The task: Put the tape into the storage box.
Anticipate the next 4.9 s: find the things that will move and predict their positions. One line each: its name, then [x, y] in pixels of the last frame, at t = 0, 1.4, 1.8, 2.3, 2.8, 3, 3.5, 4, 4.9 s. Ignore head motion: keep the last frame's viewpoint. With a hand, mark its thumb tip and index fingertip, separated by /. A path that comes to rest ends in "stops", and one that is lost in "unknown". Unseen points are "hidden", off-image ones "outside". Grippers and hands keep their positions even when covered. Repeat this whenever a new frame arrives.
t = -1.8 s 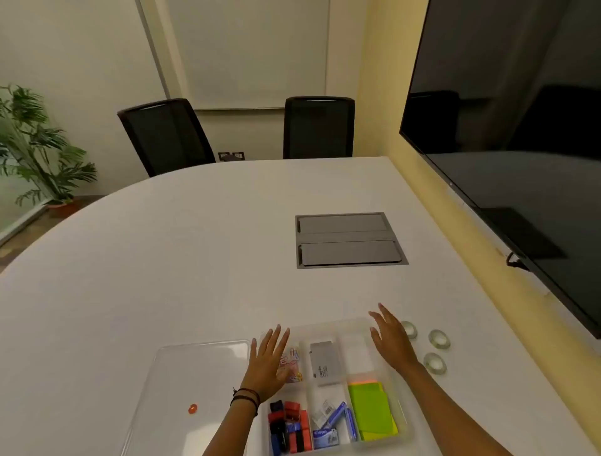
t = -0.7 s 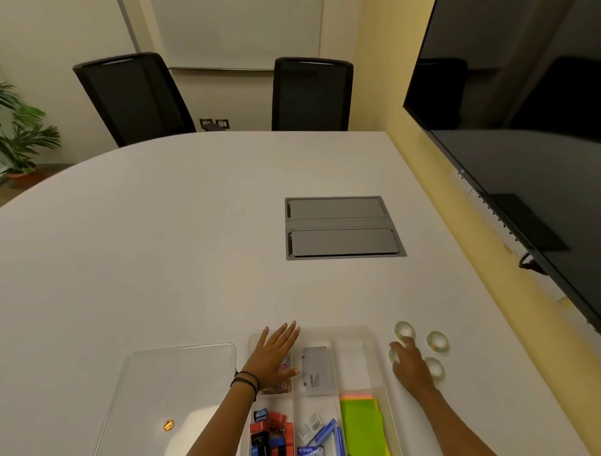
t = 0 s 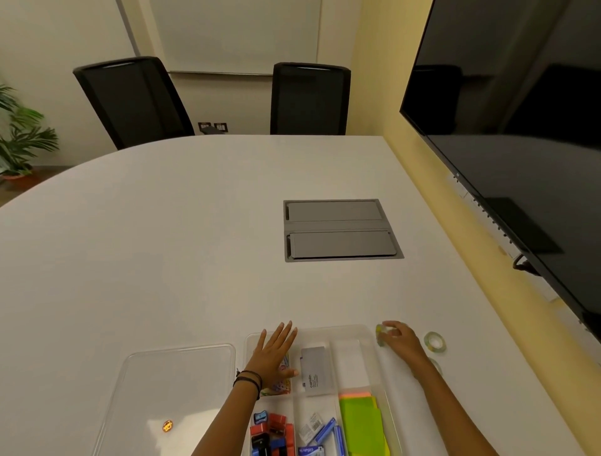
clear tape roll: [381, 335] [338, 352] stops
clear tape roll: [404, 331] [404, 331] [401, 330] [402, 340] [399, 369] [396, 366] [356, 341] [355, 346] [354, 353]
left hand: [299, 368]/[294, 326] [301, 374]/[281, 315] [300, 384]/[284, 330] [298, 370]/[294, 325] stops
right hand: [378, 333]/[382, 325] [378, 325]/[367, 321] [399, 337]/[401, 323] [401, 358]/[393, 333] [400, 374]/[397, 358] [390, 368]/[397, 354] [351, 346]/[349, 327] [354, 357]/[345, 341] [424, 383]/[426, 358]

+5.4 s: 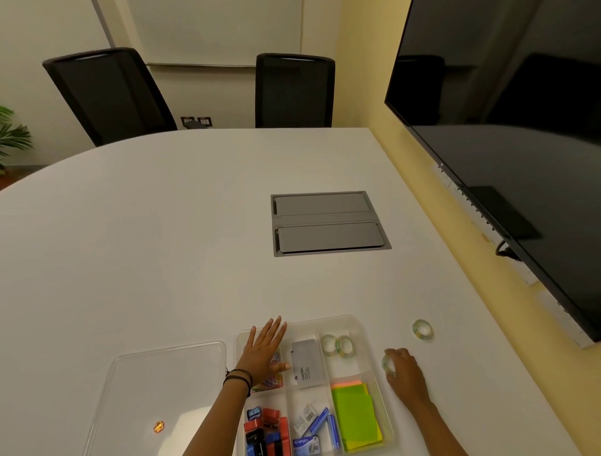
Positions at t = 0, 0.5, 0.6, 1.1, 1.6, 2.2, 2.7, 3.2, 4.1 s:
clear tape roll: [389, 365] [368, 331] [356, 333] [337, 359] [335, 365] stops
clear tape roll: [423, 329] [423, 329] [423, 329] [423, 329] [423, 329] [420, 332] [418, 334] [407, 346] [397, 363]
right hand: [392, 372]/[388, 350] [365, 327]/[363, 320] [354, 330]/[350, 324] [331, 363]/[333, 348] [335, 361]/[334, 348] [406, 324]/[408, 314] [413, 350]/[418, 332] [401, 359]/[401, 336] [404, 365]/[396, 347]

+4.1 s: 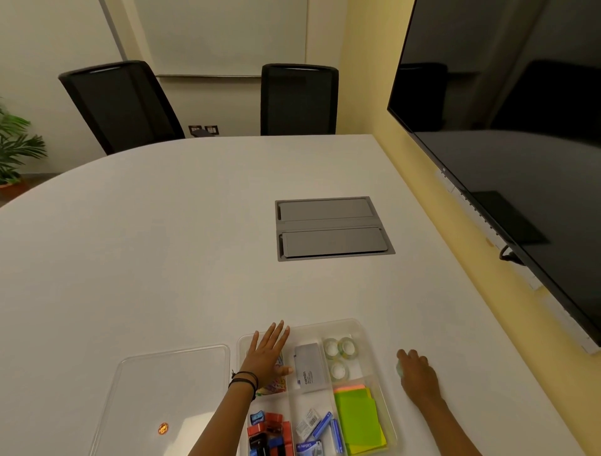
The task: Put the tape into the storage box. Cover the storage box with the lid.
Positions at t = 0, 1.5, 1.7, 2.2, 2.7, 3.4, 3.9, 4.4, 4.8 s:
clear tape roll: [401, 368] [351, 368] stops
left hand: [292, 366]/[286, 325] [291, 366]/[286, 324] [291, 365]/[287, 324] [272, 350]/[277, 334] [175, 413]/[179, 398] outside outside outside outside
right hand: [408, 369]/[399, 352] [349, 353]/[344, 346] [359, 346]/[349, 346] [351, 357]/[342, 355] [275, 398]/[264, 398] outside outside outside [216, 455]/[207, 454]

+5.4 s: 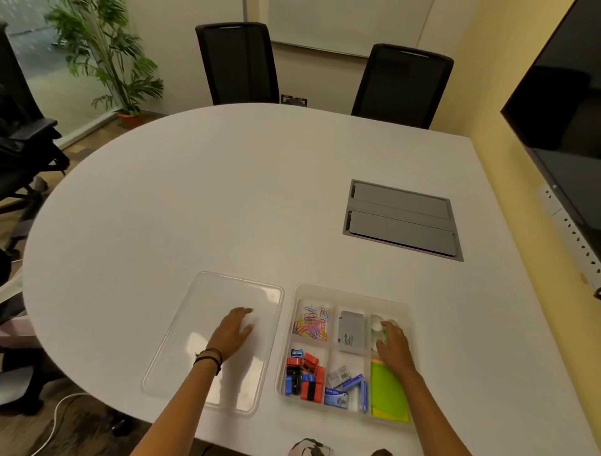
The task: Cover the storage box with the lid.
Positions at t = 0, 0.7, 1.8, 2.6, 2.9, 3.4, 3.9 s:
clear tape roll: [392, 325] [382, 320] [376, 323] [375, 323] [376, 320] [382, 323] [382, 323]
left hand: [251, 325]/[250, 309] [294, 329]/[291, 298] stops
right hand: [379, 343]/[381, 324] [394, 333]/[385, 324] [376, 329]/[374, 317] [380, 330]/[374, 317] [373, 327]/[374, 313] [400, 335]/[393, 331] [395, 340]/[393, 342]

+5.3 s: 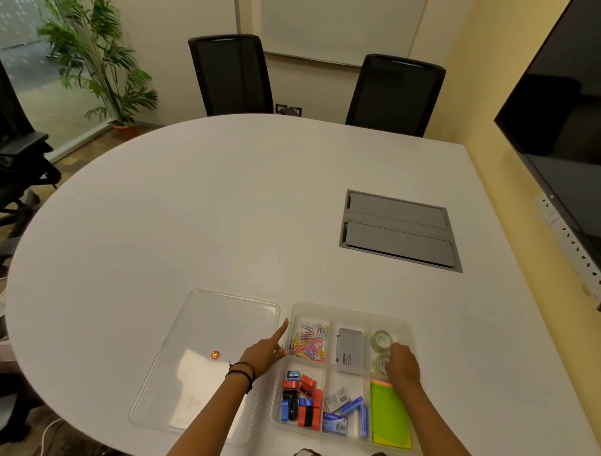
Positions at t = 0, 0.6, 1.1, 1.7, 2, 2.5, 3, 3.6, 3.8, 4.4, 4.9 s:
left hand: [288, 351]/[283, 318] [289, 351]/[283, 318] [289, 351]/[283, 318] [288, 351]/[283, 319] [288, 350]/[283, 318] [288, 351]/[283, 318] [288, 350]/[283, 318] [289, 350]/[283, 318] [289, 348]/[283, 318] [191, 351]/[192, 337] [158, 389]/[142, 366]
right hand: [394, 358]/[394, 358] [393, 358]/[391, 357] [394, 359]/[393, 359] [379, 361]/[383, 360] [367, 359]/[380, 356] [376, 366]/[383, 357] [384, 366]/[385, 359] [374, 361]/[384, 360] [382, 353]/[387, 350] [270, 372]/[259, 355] [253, 402]/[255, 395]

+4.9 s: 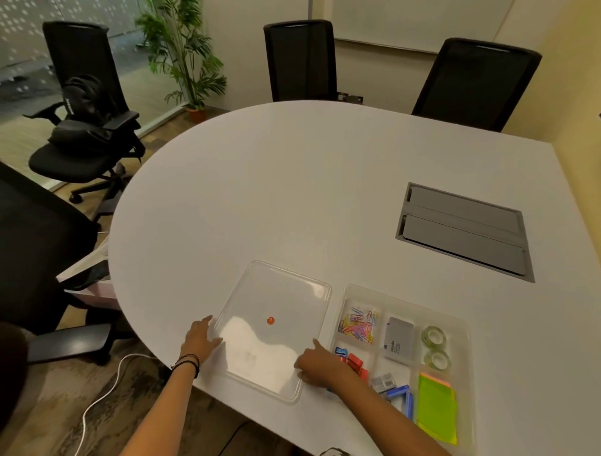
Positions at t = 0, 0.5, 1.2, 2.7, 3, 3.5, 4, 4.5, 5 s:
clear plastic lid with orange sticker: [270, 321] [271, 321] [270, 295] [389, 316] [405, 326] [418, 332] [402, 351] [396, 353] [397, 354]
left hand: [222, 339]/[210, 318] [219, 328]/[213, 326] [213, 276]/[216, 275] [350, 261]/[353, 252] [349, 257]/[350, 248] [348, 317]/[344, 296] [335, 345]/[333, 326] [329, 349]/[329, 329] [327, 393]/[331, 356]
right hand: [303, 368]/[304, 362] [310, 364]/[308, 366] [334, 317]/[324, 311] [478, 345]/[479, 336] [496, 357]/[500, 352] [494, 386]/[498, 378] [474, 400]/[477, 393] [472, 410]/[472, 397] [470, 408]/[465, 432]

